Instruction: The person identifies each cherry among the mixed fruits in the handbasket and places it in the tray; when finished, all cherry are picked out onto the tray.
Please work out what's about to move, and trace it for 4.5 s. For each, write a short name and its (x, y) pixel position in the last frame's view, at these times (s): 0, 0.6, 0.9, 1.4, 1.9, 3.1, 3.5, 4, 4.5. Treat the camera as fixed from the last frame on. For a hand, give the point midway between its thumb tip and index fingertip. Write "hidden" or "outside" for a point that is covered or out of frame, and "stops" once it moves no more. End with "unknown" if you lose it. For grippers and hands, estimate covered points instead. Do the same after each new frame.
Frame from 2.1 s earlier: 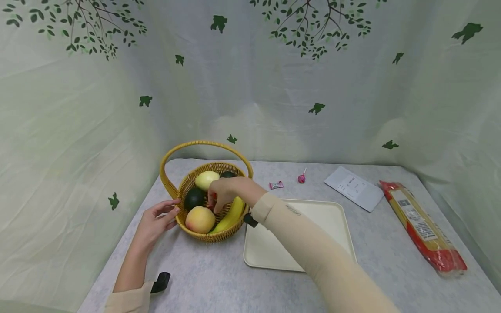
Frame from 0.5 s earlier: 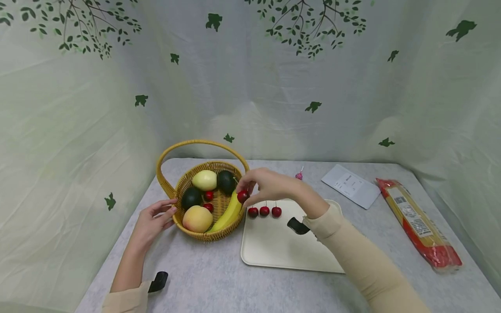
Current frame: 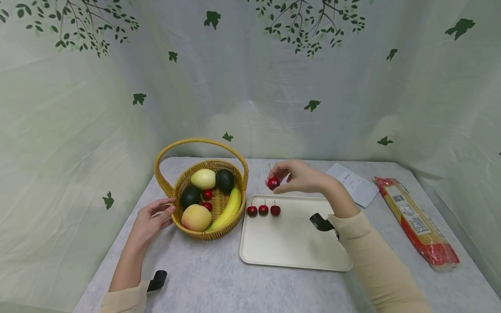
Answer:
red cherry: (272, 183) (293, 192) (294, 200) (290, 208) (289, 210) stops
right hand: (264, 188) (284, 194) (285, 202) (281, 209) (280, 212) (280, 208) (274, 200) (252, 206) (229, 208)

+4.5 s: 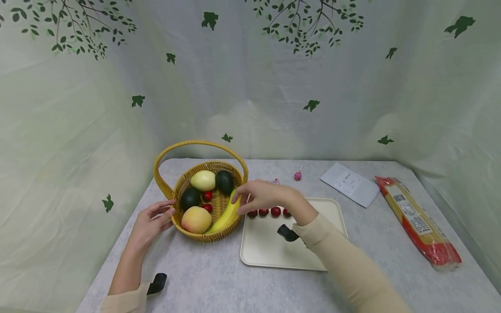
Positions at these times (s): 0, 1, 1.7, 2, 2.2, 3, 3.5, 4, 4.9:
red cherry: (207, 209) (207, 209) (207, 209) (207, 208) (209, 209) (206, 206) (209, 202) (219, 206) (264, 207)
right hand: (228, 210) (201, 207) (199, 210) (200, 210) (203, 210) (202, 209) (202, 209) (211, 210) (256, 210)

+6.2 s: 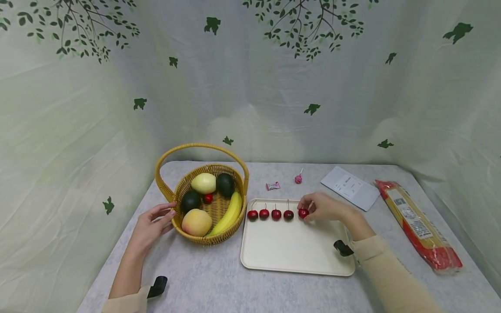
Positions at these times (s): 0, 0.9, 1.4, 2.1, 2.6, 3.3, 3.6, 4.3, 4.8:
right hand: (294, 216) (292, 217) (290, 208) (255, 209) (231, 205) (203, 204) (198, 201) (194, 201) (197, 205)

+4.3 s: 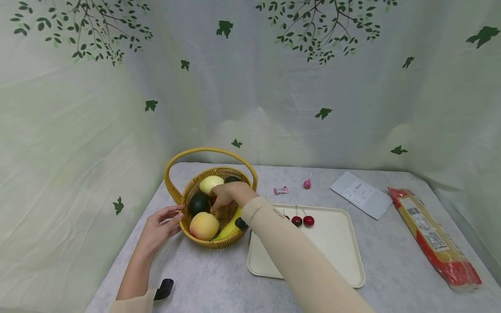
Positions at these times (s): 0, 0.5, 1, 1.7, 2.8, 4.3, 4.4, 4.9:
red cherry: hidden hidden hidden hidden (229, 203) (305, 207) (311, 208) (325, 216)
right hand: (203, 204) (206, 208) (207, 212) (211, 212) (220, 208) (295, 212) (301, 212) (313, 219)

